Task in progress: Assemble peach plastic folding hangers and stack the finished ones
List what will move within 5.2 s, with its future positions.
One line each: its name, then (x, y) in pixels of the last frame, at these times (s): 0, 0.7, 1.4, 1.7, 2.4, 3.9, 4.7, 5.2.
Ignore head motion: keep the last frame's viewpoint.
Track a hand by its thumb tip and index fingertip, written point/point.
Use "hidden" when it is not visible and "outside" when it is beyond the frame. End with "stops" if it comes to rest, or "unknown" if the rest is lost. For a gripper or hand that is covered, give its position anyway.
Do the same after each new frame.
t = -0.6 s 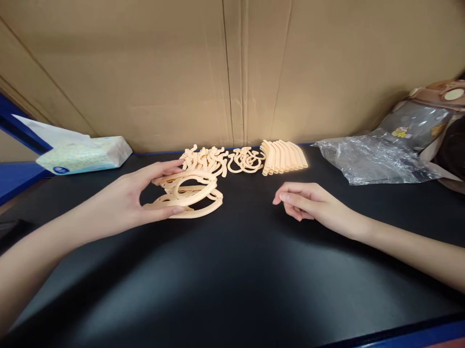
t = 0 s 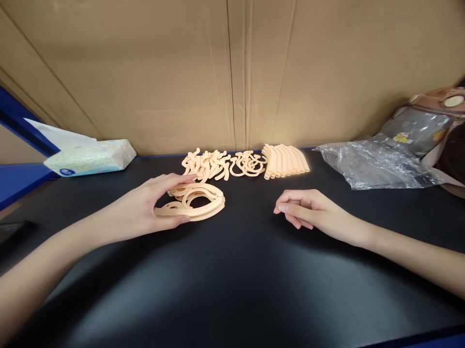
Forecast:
long curved peach hanger arm: hidden hidden hidden hidden hidden (307, 154) (267, 223) (267, 240)
long curved peach hanger arm: hidden hidden hidden hidden hidden (304, 157) (268, 231) (269, 247)
left hand: (186, 214)/(196, 176) (189, 216)/(199, 181) (176, 207)/(183, 176) (175, 206)/(180, 175) (174, 206)/(178, 172) (270, 247)/(282, 220) (250, 235)/(256, 213) (246, 258)/(256, 249)
right hand: (279, 205)/(277, 217) (279, 208)/(277, 219) (280, 209)/(278, 220) (279, 210)/(278, 221) (279, 211)/(278, 221) (300, 150)/(307, 144) (281, 234)/(281, 228) (279, 251)/(281, 247)

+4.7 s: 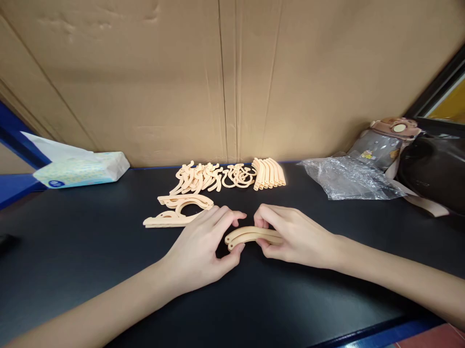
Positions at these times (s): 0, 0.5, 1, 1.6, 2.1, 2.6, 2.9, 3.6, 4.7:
long curved peach hanger arm: (254, 230) (255, 245) stops
long curved peach hanger arm: (256, 237) (257, 252) (258, 251) (263, 252) stops
peach plastic hanger hook: hidden hidden hidden hidden hidden (244, 177) (237, 205) (232, 221) (231, 219)
left hand: (240, 241)/(245, 220) (235, 262)/(244, 253) (245, 265)/(250, 243) (249, 272)/(251, 229) (250, 272)/(251, 230) (252, 278)/(252, 229) (225, 207)/(224, 197) (206, 182)/(192, 168) (195, 170)/(194, 169)
right hand: (266, 239)/(266, 233) (264, 254)/(266, 250) (260, 255)/(263, 244) (255, 181)/(253, 181) (248, 182)/(251, 185) (245, 181)/(248, 185) (246, 215)/(249, 220) (239, 238)/(242, 236) (239, 229)/(241, 229)

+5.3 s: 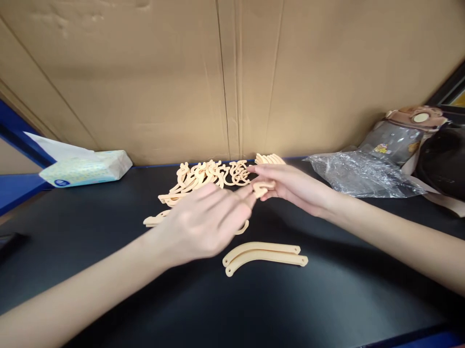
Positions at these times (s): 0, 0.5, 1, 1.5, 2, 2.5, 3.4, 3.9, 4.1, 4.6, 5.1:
short peach hanger extension piece: (262, 188) (277, 202) (275, 211) (274, 214) (274, 215) (274, 216) (279, 216) stops
short peach hanger extension piece: hidden hidden hidden hidden (208, 168) (210, 156) (270, 211) (270, 212) (272, 211) stops
left hand: (242, 206)/(248, 201) (217, 181)/(213, 167) (205, 172)/(194, 159) (206, 165)/(199, 156) (220, 168)/(210, 170) (217, 153)/(214, 163) (284, 194)/(282, 202) (270, 218)/(272, 215) (273, 240)/(272, 223) stops
right hand: (256, 168)/(245, 175) (280, 191)/(274, 196) (280, 197)/(274, 202) (279, 197)/(274, 203) (280, 199)/(274, 200) (280, 199)/(274, 201) (292, 209)/(292, 209) (286, 210)/(283, 210) stops

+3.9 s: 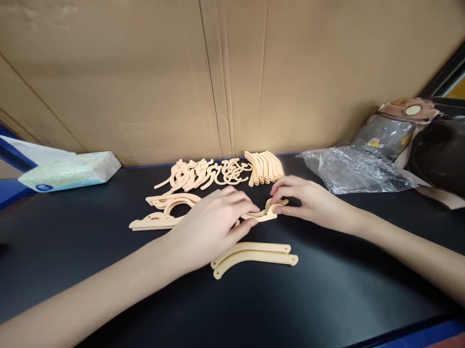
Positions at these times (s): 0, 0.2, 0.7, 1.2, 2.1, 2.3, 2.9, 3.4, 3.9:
left hand: (256, 219)/(259, 215) (258, 242)/(260, 223) (255, 242)/(258, 224) (255, 241)/(257, 223) (260, 143)/(259, 145) (260, 142)/(259, 145) (263, 142)/(264, 147) (251, 142)/(253, 146) (220, 235)/(230, 233)
right hand: (274, 210)/(272, 209) (273, 208)/(272, 208) (272, 207)/(272, 208) (274, 210)/(274, 210) (278, 164)/(275, 158) (277, 164)/(273, 159) (276, 166)/(271, 160) (282, 162)/(278, 154) (283, 216)/(270, 210)

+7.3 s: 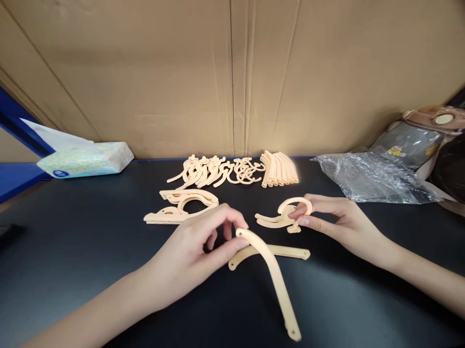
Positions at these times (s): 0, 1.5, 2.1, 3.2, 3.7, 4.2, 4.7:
long curved peach hanger arm: (275, 274) (227, 233) (229, 235) (231, 239) (232, 240) (232, 238) (228, 237)
peach plastic hanger hook: (294, 211) (265, 209) (267, 197) (269, 201) (268, 206) stops
left hand: (242, 237)/(245, 237) (238, 238)/(250, 234) (240, 242)/(258, 233) (240, 245)/(259, 219) (242, 247)/(264, 224) (238, 249)/(267, 237) (239, 246)/(266, 231)
right hand: (297, 219)/(290, 223) (273, 212)/(259, 211) (272, 211)/(264, 202) (270, 215)/(266, 216) (270, 220)/(266, 222) stops

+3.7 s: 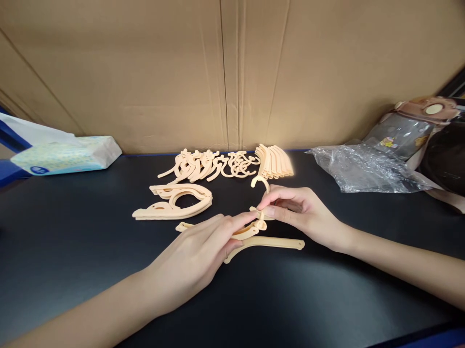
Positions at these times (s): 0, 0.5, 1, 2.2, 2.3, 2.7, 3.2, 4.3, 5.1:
long curved peach hanger arm: (224, 232) (224, 231) (221, 230) (219, 233) (219, 233) (220, 232) (220, 233) (217, 246) (207, 240)
peach plastic hanger hook: (262, 198) (264, 197) (265, 197) (263, 202) (263, 202) (264, 203) (264, 203) (264, 211) (264, 218)
left hand: (234, 239)/(257, 214) (230, 241)/(261, 228) (232, 238)/(260, 222) (238, 243)/(248, 235) (238, 243)/(248, 235) (238, 241)/(247, 235) (239, 241)/(248, 234) (243, 244)/(247, 236) (241, 244)/(242, 253)
right hand: (263, 209)/(259, 212) (265, 212)/(261, 215) (266, 212)/(262, 214) (264, 215)/(260, 219) (263, 215)/(260, 220) (265, 217)/(261, 221) (265, 218)/(261, 221) (263, 230)/(255, 229) (259, 237)/(255, 242)

